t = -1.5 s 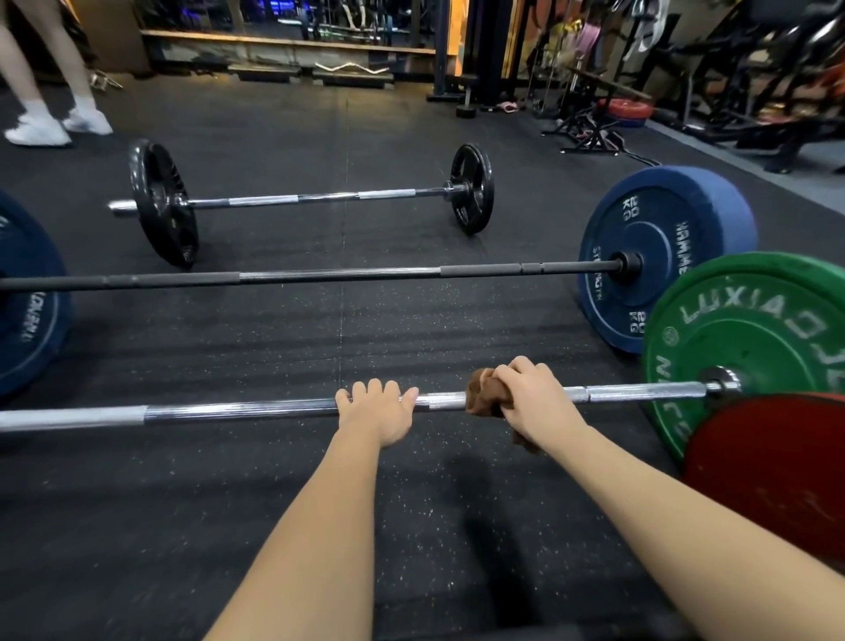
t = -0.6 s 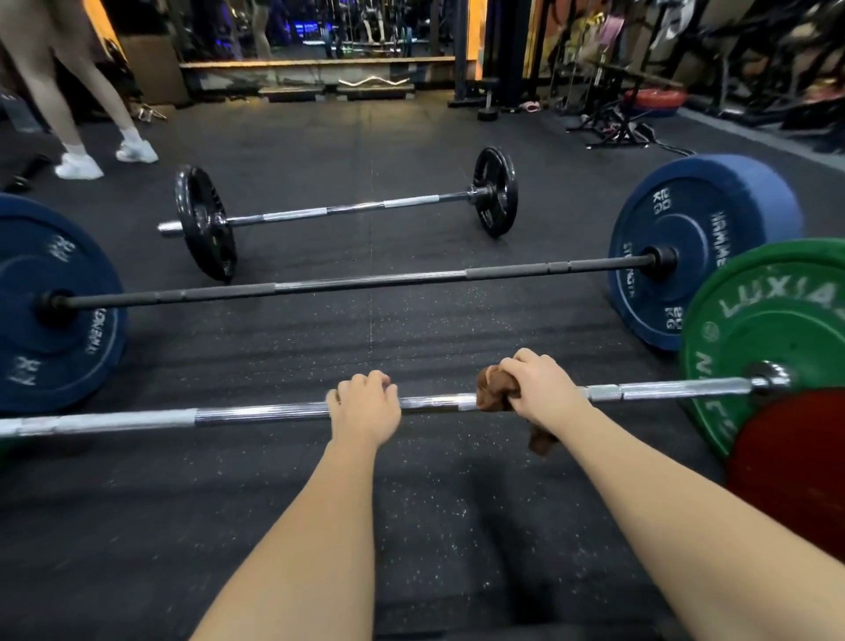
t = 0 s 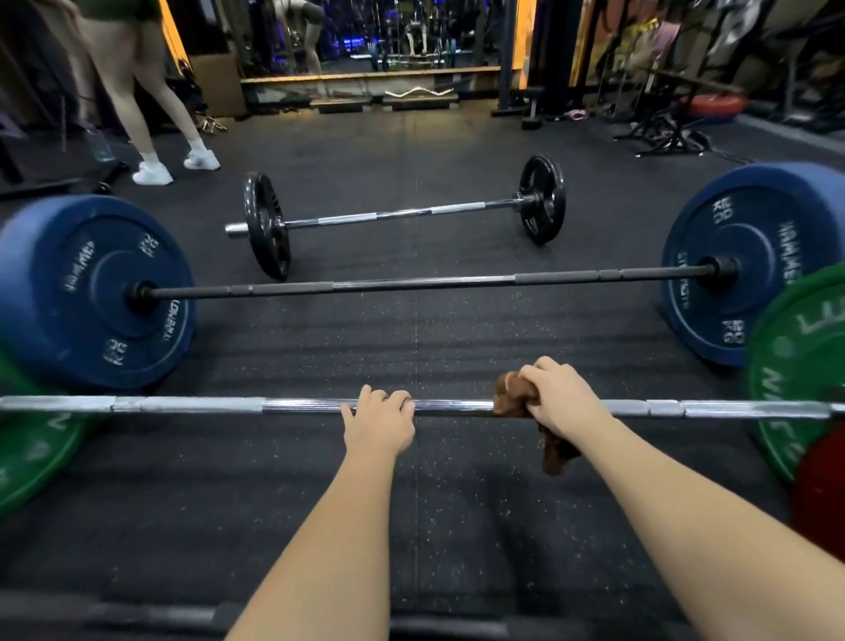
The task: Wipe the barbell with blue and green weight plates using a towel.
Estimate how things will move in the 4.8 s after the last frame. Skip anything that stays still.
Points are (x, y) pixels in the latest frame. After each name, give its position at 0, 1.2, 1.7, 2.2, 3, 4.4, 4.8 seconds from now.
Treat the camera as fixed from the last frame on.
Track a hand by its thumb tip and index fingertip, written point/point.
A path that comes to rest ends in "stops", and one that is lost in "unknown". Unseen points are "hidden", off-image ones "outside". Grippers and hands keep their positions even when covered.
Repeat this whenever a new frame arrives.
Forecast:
brown towel: (520, 400) (461, 403) (428, 401) (436, 400) (372, 400) (404, 410) (362, 404)
left hand: (402, 400)/(406, 400) (376, 398)/(378, 406) (346, 409)/(349, 400) (342, 405)/(346, 393) (341, 405)/(334, 382) (414, 415)/(397, 388) (364, 398)/(354, 381)
right hand: (530, 399)/(523, 382) (473, 409)/(466, 391) (437, 401)/(433, 386) (449, 407)/(447, 395) (383, 411)/(380, 397) (404, 442)/(420, 399) (412, 407)/(420, 402)

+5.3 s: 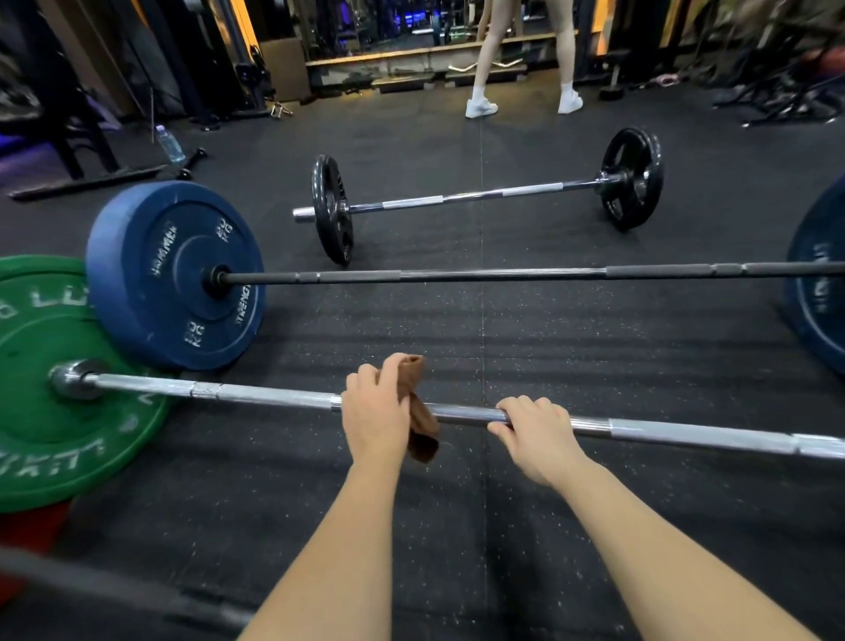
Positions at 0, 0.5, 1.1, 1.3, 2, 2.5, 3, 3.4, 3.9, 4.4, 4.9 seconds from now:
brown towel: (416, 403) (430, 404) (439, 400) (422, 407) (387, 398) (323, 388) (339, 393) (308, 390) (309, 388) (277, 384) (279, 386)
left hand: (401, 393)/(398, 360) (435, 410)/(421, 378) (446, 404)/(421, 382) (424, 418)/(411, 382) (382, 394)/(368, 367) (321, 390)/(301, 368) (330, 387)/(316, 364) (306, 378)/(290, 353) (301, 390)/(293, 364) (269, 379)/(254, 357) (271, 383)/(270, 338)
right hand: (492, 418)/(498, 409) (491, 418)/(498, 409) (492, 419)/(497, 409) (492, 418)/(498, 409) (492, 419)/(499, 412) (492, 422)/(500, 410) (479, 428)/(505, 413) (337, 404)/(370, 387) (344, 404)/(375, 404) stops

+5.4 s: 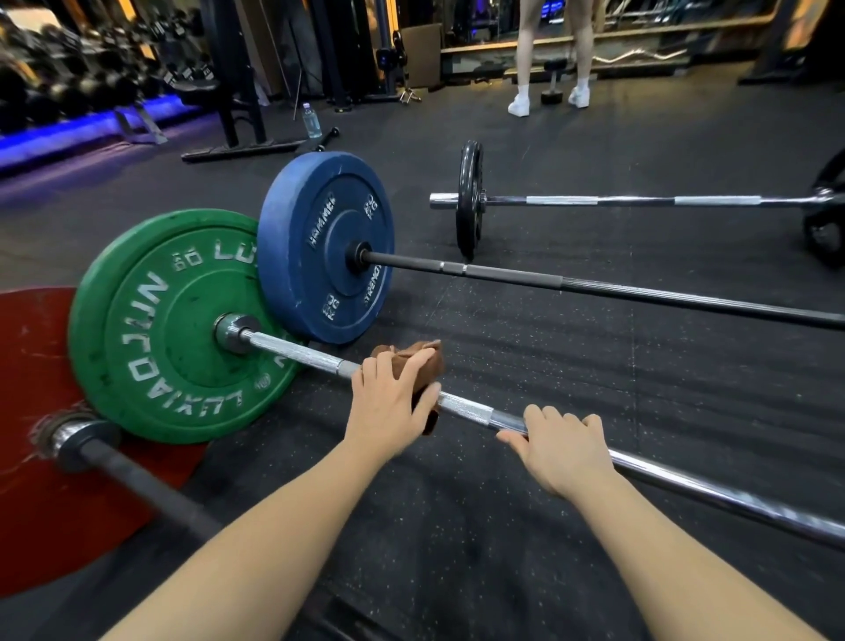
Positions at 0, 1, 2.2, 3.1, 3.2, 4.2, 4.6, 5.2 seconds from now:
brown towel: (421, 374) (412, 377) (409, 353) (373, 354) (368, 358) (307, 331) (348, 350) (309, 331)
left hand: (430, 387)/(422, 351) (408, 387)/(408, 351) (405, 386)/(403, 343) (367, 379)/(367, 337) (357, 379)/(364, 336) (304, 341)/(296, 310) (338, 362)/(341, 325) (305, 339)/(296, 311)
right hand: (503, 426)/(533, 425) (504, 428)/(533, 428) (503, 429)/(537, 439) (419, 399)/(446, 405) (419, 399)/(445, 404) (415, 399)/(445, 402) (411, 423)/(448, 416) (411, 397)/(447, 410)

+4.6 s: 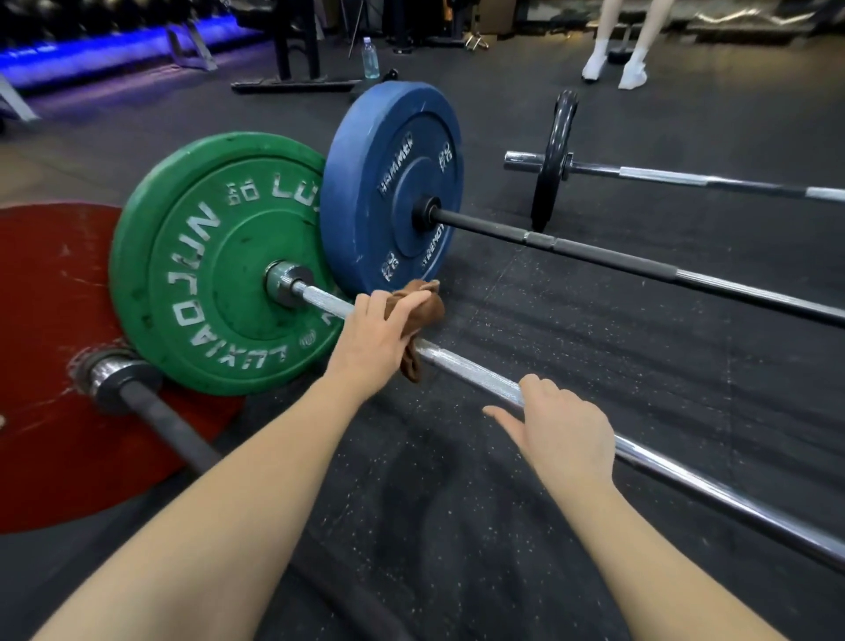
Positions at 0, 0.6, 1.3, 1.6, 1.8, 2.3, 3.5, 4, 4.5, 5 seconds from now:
brown towel: (419, 321) (373, 292) (337, 275) (386, 300) (364, 288) (296, 295) (336, 339) (327, 326) (371, 347) (366, 330)
left hand: (405, 333)/(415, 290) (368, 300)/(361, 267) (337, 276)/(327, 248) (385, 305)/(380, 271) (360, 295)/(361, 260) (296, 295)/(259, 298) (336, 317)/(330, 315) (328, 274)/(295, 297) (362, 289)/(363, 313) (339, 273)/(329, 298)
right hand: (489, 418)/(540, 419) (497, 391)/(539, 412) stops

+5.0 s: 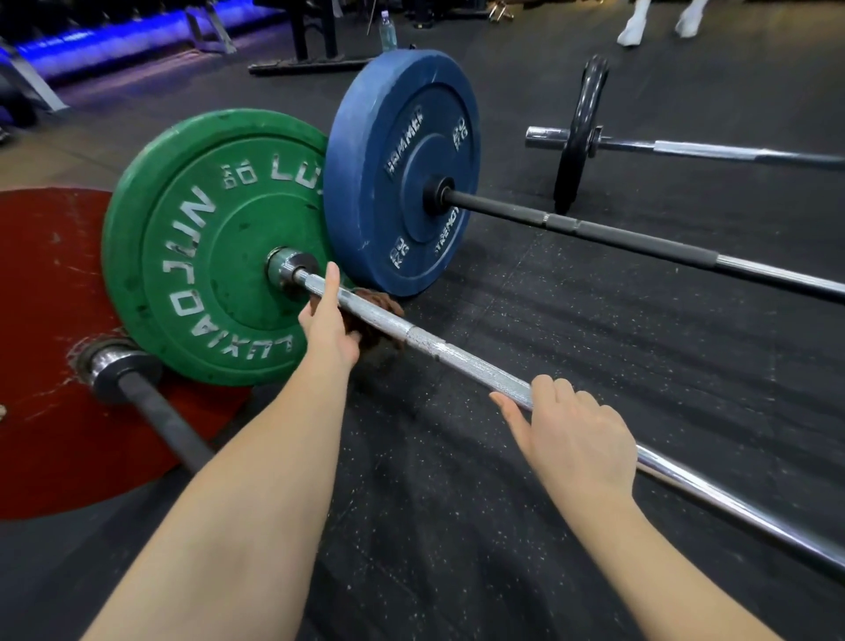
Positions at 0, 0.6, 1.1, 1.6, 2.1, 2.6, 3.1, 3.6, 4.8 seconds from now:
brown towel: (371, 321) (370, 339) (375, 346) (360, 326) (389, 351) (391, 346) (373, 337) (426, 388) (392, 345)
left hand: (341, 261)/(334, 286) (326, 250)/(323, 284) (292, 287)/(334, 287) (280, 277)/(320, 275) (290, 283)/(333, 283) (294, 297)/(330, 290) (287, 287)/(330, 284) (336, 311)/(377, 333) (333, 298)/(348, 314)

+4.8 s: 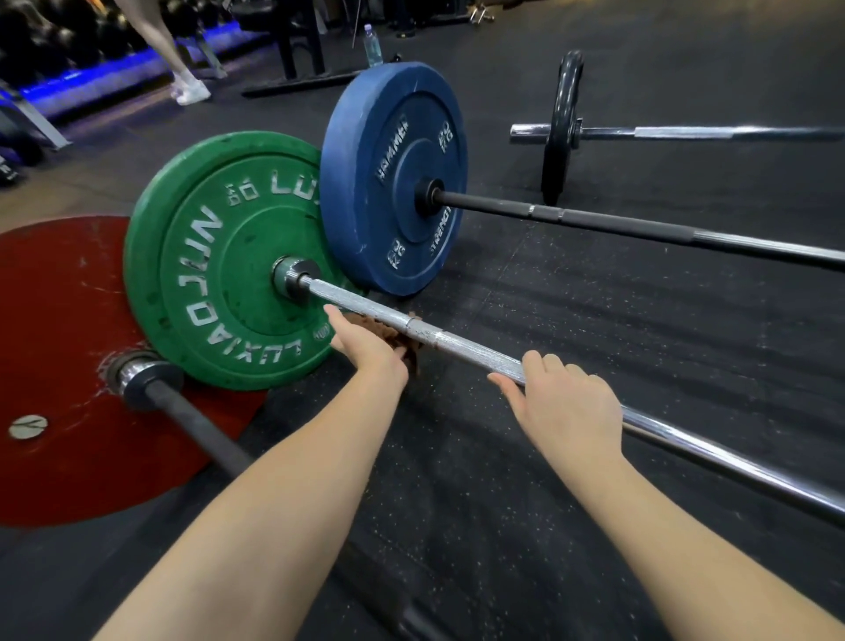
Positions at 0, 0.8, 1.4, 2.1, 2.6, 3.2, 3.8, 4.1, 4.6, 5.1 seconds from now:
brown towel: (393, 338) (453, 371) (478, 393) (461, 386) (445, 367) (490, 400) (482, 394) (486, 393) (495, 407) (501, 408)
left hand: (335, 298)/(350, 313) (385, 312)/(396, 333) (412, 329)/(417, 346) (389, 317)/(398, 335) (377, 306)/(389, 329) (421, 332)/(425, 353) (427, 331)/(429, 355) (404, 314)/(410, 339) (423, 331)/(427, 349) (423, 321)/(429, 345)
right hand: (501, 376)/(541, 390) (497, 395)/(537, 377) (512, 378)/(535, 371) (514, 379)/(536, 374) (511, 377)/(537, 375) (519, 379)/(536, 374) (521, 381)/(537, 376) (526, 380)/(538, 377) (559, 430)/(600, 389) (710, 463)/(732, 468)

